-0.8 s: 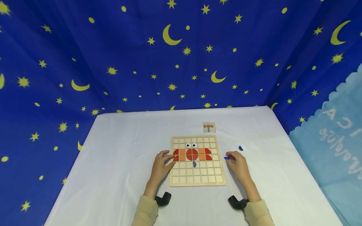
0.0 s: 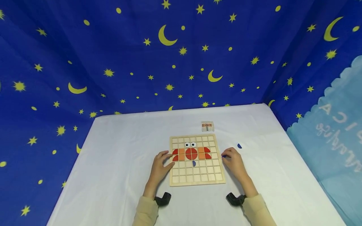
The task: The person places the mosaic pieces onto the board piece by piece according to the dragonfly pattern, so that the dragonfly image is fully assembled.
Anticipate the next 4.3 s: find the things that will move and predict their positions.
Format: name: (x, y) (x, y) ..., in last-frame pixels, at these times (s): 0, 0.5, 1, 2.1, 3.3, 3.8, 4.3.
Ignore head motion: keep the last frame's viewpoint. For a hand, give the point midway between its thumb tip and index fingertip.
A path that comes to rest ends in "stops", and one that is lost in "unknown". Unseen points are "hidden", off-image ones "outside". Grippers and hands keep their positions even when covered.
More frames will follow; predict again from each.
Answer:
blue semicircle mosaic piece: (225, 156) (225, 155) (215, 158) (196, 170) (194, 173) stops
right hand: (221, 157) (222, 155) (211, 157) (192, 171) (210, 163) (239, 171) (234, 170)

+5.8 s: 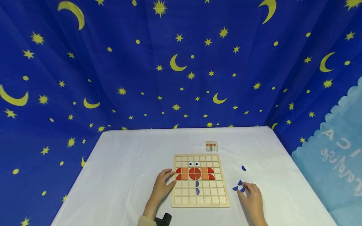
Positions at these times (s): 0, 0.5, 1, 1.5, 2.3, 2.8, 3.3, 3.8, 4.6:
blue semicircle mosaic piece: (243, 190) (240, 189) (212, 193) (201, 199) stops
right hand: (240, 187) (236, 188) (208, 194) (198, 204) (194, 203) (207, 191) (241, 173) (243, 169) (239, 167)

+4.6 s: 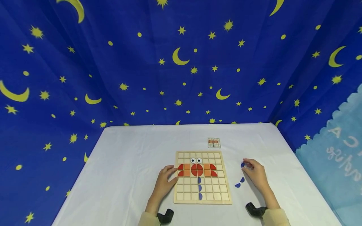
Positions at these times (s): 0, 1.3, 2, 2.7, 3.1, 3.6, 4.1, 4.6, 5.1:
blue semicircle mosaic piece: (243, 164) (196, 179) stops
right hand: (242, 164) (195, 178) (193, 182) (193, 180) (206, 174) (233, 173) (239, 179) stops

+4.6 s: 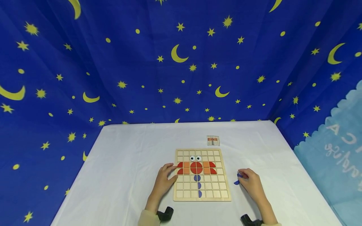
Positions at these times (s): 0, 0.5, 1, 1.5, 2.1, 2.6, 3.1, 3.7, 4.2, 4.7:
blue semicircle mosaic piece: (240, 175) (238, 175) (237, 175) (237, 175) (235, 173) (225, 172) (207, 177) (196, 184) stops
right hand: (237, 175) (239, 174) (235, 174) (235, 174) (234, 172) (224, 172) (206, 176) (193, 184) stops

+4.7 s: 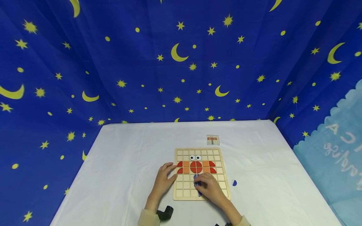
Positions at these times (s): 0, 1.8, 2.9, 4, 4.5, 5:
blue semicircle mosaic piece: (235, 183) (233, 183) (231, 180) (231, 181) (226, 179) (207, 182)
right hand: (193, 185) (233, 180) (231, 180) (229, 181) (224, 178) (204, 182)

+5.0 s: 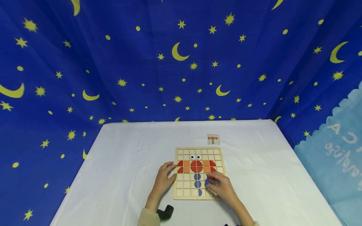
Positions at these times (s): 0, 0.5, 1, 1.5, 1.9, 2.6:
blue semicircle mosaic piece: (207, 182) (197, 190) (197, 192) stops
right hand: (205, 182) (194, 190) (194, 195) stops

